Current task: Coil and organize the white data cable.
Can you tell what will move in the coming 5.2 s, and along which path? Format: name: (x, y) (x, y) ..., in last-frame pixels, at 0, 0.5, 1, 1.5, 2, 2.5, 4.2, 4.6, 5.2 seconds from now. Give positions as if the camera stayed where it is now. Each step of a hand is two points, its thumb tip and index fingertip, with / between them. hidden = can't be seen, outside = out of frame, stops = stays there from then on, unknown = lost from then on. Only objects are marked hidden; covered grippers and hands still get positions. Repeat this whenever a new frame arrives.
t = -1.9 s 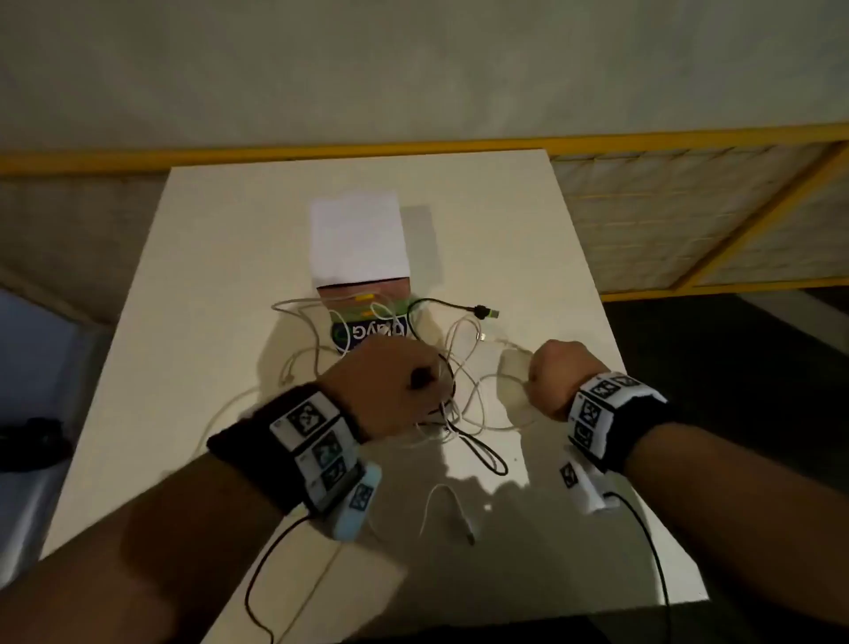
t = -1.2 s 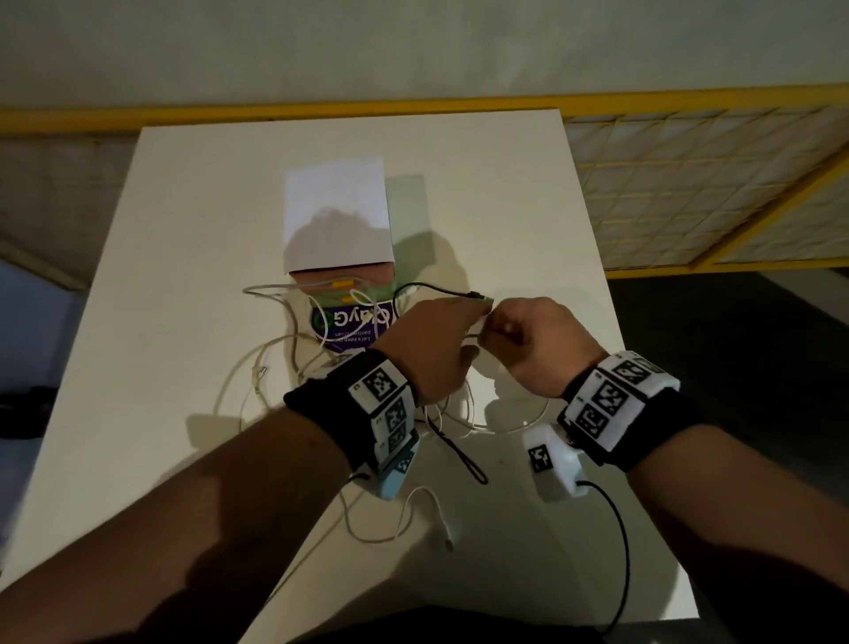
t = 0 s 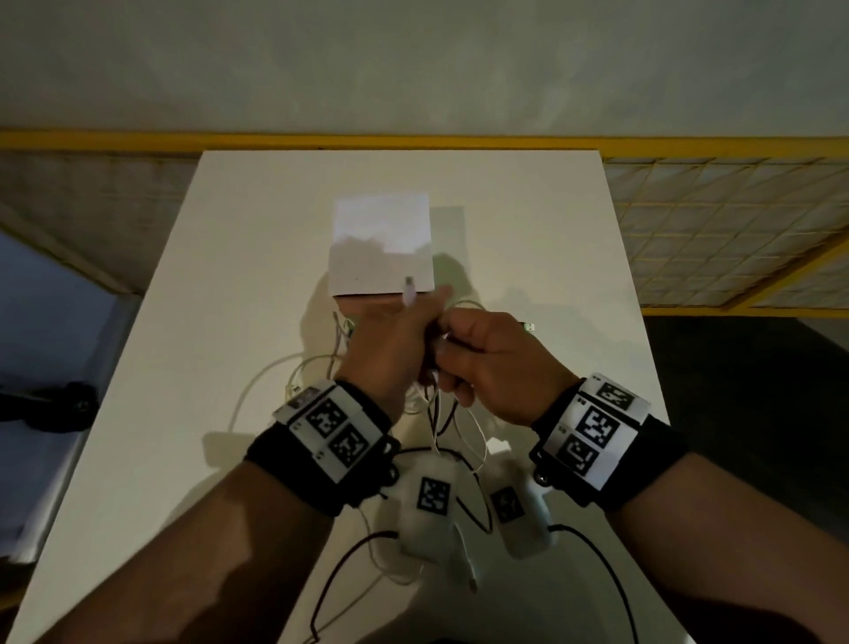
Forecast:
white data cable: (431, 325) (405, 248) (402, 262) (425, 269) (434, 235) (402, 259) (712, 385) (638, 366) (627, 362)
left hand: (443, 291)/(451, 323) (421, 256)/(436, 287) (389, 208)/(411, 221) (455, 278)/(465, 308) (449, 260)/(461, 283) (379, 219)/(402, 231) unknown
right hand: (435, 346)/(422, 352) (442, 328)/(443, 351) (447, 310)/(442, 338) (458, 313)/(449, 335) (458, 322)/(443, 336) (445, 320)/(433, 331) (682, 387)/(625, 354) (636, 327)/(645, 364) (589, 446)/(561, 399)

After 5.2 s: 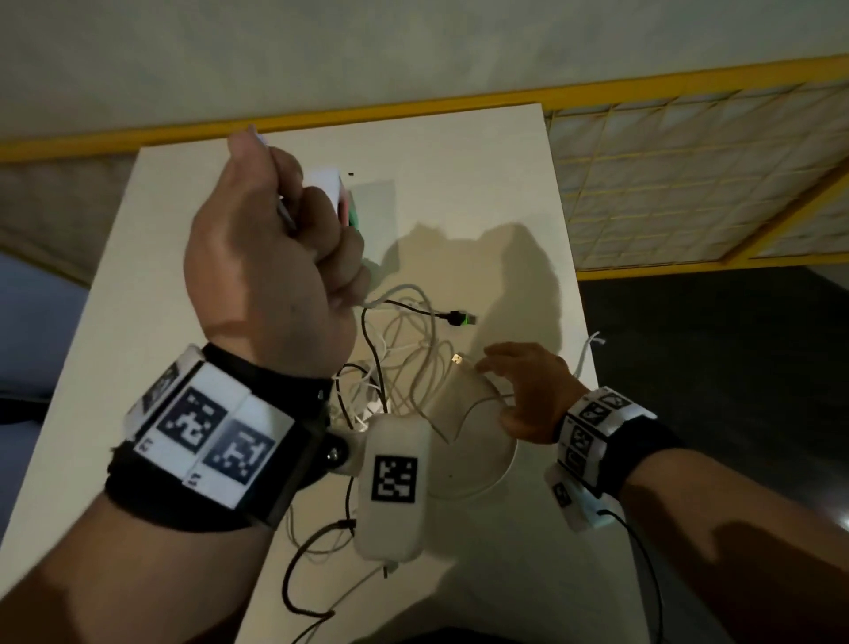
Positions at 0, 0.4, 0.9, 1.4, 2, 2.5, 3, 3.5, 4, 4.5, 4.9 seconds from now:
white data cable: (427, 332) (475, 318) (590, 298) (490, 302) (436, 309) (398, 314) (393, 287) (399, 365) (383, 367) (368, 370) (357, 371)
off-white data cable: (497, 458) (497, 458) (497, 458) (497, 458) (497, 458) (466, 410) (414, 359) (411, 335) (359, 308) (304, 287) (294, 304)
left hand: (257, 143)/(286, 205) (325, 151)/(366, 218) (396, 113)/(433, 207) (318, 99)/(353, 168) (390, 250)/(387, 293) (416, 310)/(416, 336) (419, 298)/(424, 325) (389, 297)/(345, 334) (373, 263)/(383, 290) (371, 266)/(381, 285) (329, 254)/(362, 274)
right hand: (496, 417)/(476, 371) (504, 393)/(494, 385) (592, 366)/(581, 324) (533, 349)/(557, 382) (506, 366)/(524, 378) (479, 343)/(491, 354) (439, 363)/(449, 365) (475, 355)/(485, 367) (391, 329)/(386, 338) (382, 316)/(359, 335) (387, 345)/(377, 353)

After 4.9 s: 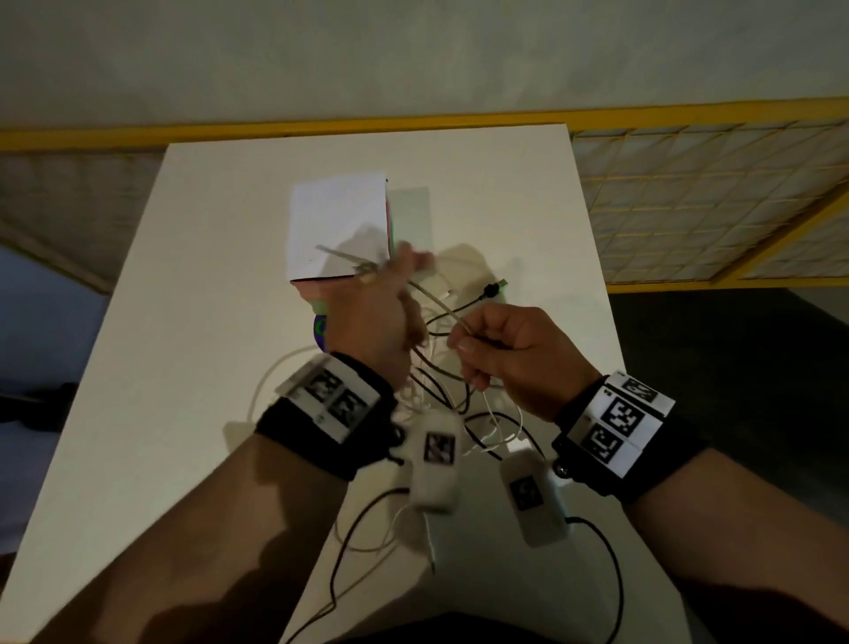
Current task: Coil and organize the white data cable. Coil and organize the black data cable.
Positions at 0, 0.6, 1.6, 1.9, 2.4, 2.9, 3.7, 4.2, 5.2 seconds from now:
white data cable: (431, 365) (413, 348) (430, 359) (470, 356) (692, 385) (707, 395) (732, 327) (646, 385) hidden
off-white data cable: (424, 292) (350, 245) (347, 238) (393, 227) (683, 208) (700, 260) (795, 335) hidden hidden
black data cable with green plugs: (451, 392) (451, 392) (451, 392) (451, 392) (451, 392) (451, 392) (451, 392) (451, 392) (489, 397)
left hand: (411, 251)/(438, 272) (383, 234)/(407, 250) (417, 237)/(433, 251) (471, 222)/(478, 238) (752, 236)/(774, 204) (742, 274)/(740, 278) (776, 69)/(735, 220) (632, 236)/(637, 307) (499, 273)/(541, 300)
right hand: (461, 340)/(454, 348) (448, 338)/(439, 349) (459, 311)/(444, 323) (506, 291)/(482, 298) (732, 285)/(706, 283) (693, 385)/(676, 363) (698, 330)/(667, 387) (639, 315)/(627, 247) (518, 326)/(492, 272)

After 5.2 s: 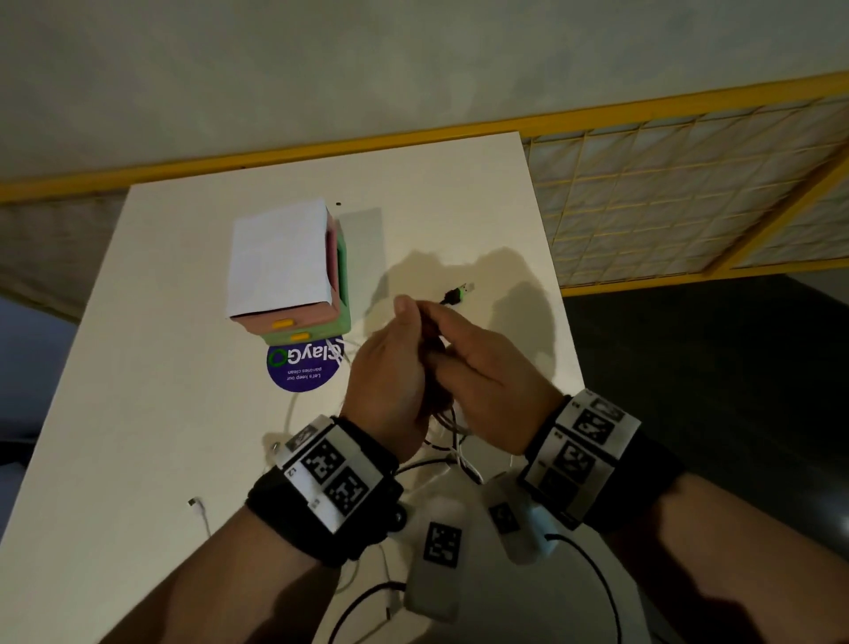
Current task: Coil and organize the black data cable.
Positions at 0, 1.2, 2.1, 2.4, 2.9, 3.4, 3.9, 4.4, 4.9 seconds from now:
white data cable: hidden (344, 384) (271, 401) (290, 397) (318, 391) (316, 370) (320, 369) (325, 368) (370, 355)
off-white data cable: hidden (285, 290) (263, 399) (280, 378) (305, 348) (307, 327) hidden hidden hidden
black data cable with green plugs: (448, 418) (445, 342) (409, 346) (459, 382) (419, 277) (375, 256) (380, 193) (402, 211) (424, 203)
left hand: (407, 301)/(456, 325) (338, 281)/(312, 301) (259, 291)/(211, 325) (332, 306)/(337, 351) (301, 252)/(312, 279) (265, 237)/(285, 243) (318, 252)/(329, 257) (260, 219)/(286, 235) (323, 195)/(342, 197)
right hand: (424, 356)/(395, 303) (355, 287)/(367, 277) (328, 368)/(350, 378) (348, 309)/(334, 333) (364, 313)/(333, 319) (343, 312)/(316, 323) (340, 299)/(313, 318) (366, 288)/(346, 297) (383, 260)/(352, 269)

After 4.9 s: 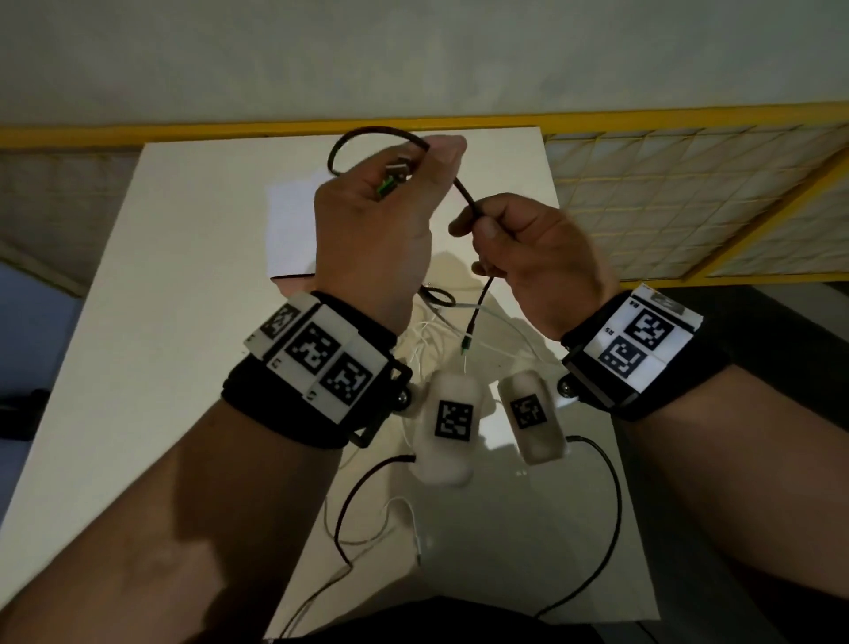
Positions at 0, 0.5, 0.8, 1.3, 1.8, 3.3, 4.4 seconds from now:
white data cable: (458, 305) (610, 309) (692, 364) (836, 317) (782, 321) hidden (473, 358)
off-white data cable: hidden hidden hidden (832, 320) hidden hidden (473, 361)
black data cable with green plugs: (454, 186) (618, 179) (713, 264) (735, 272) (782, 321) (575, 250) (473, 358)
left hand: (442, 153)/(446, 159) (646, 160)/(651, 175) (737, 233)/(735, 275) outside outside/(805, 179) (555, 184)/(588, 235) (426, 259)/(403, 284)
right hand: (474, 221)/(450, 226) (640, 211)/(615, 207) (696, 296)/(678, 297) (698, 284)/(694, 280) (765, 265)/(673, 301) (593, 272)/(615, 324) (501, 380)/(525, 423)

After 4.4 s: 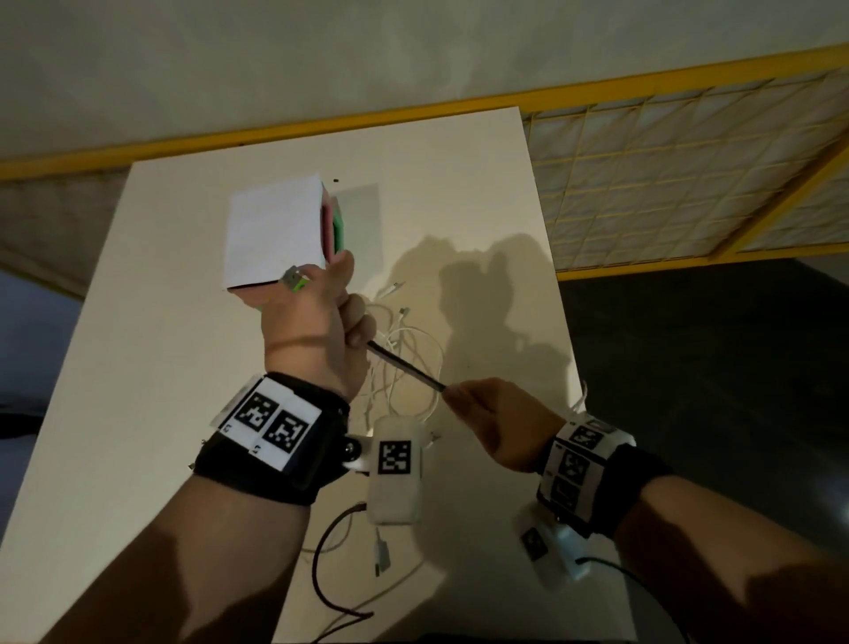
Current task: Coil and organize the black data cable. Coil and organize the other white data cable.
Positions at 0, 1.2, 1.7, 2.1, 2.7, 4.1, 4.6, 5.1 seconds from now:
white data cable: (405, 365) (389, 468) (368, 450) (325, 392) hidden (646, 401) (584, 369) (547, 351)
off-white data cable: (405, 368) hidden hidden (325, 395) hidden hidden hidden (547, 351)
black data cable with green plugs: (405, 365) (377, 460) (358, 444) (325, 392) (337, 435) (646, 402) (581, 349) (547, 351)
thin white data cable: (405, 352) (409, 424) (369, 419) (344, 390) (359, 344) (605, 345) (572, 348) (540, 350)
left hand: (346, 263)/(314, 292) (389, 392)/(380, 356) (335, 340)/(343, 349) (293, 300)/(284, 312) (363, 350)/(365, 341) (669, 199)/(624, 232) (677, 176)/(555, 255) (550, 228)/(502, 279)
right hand: (442, 386)/(472, 430) (383, 373)/(375, 367) (340, 367)/(349, 372) (345, 379)/(352, 396) (341, 294)/(347, 322) (605, 366)/(592, 390) (525, 369)/(523, 349) (546, 369)/(555, 390)

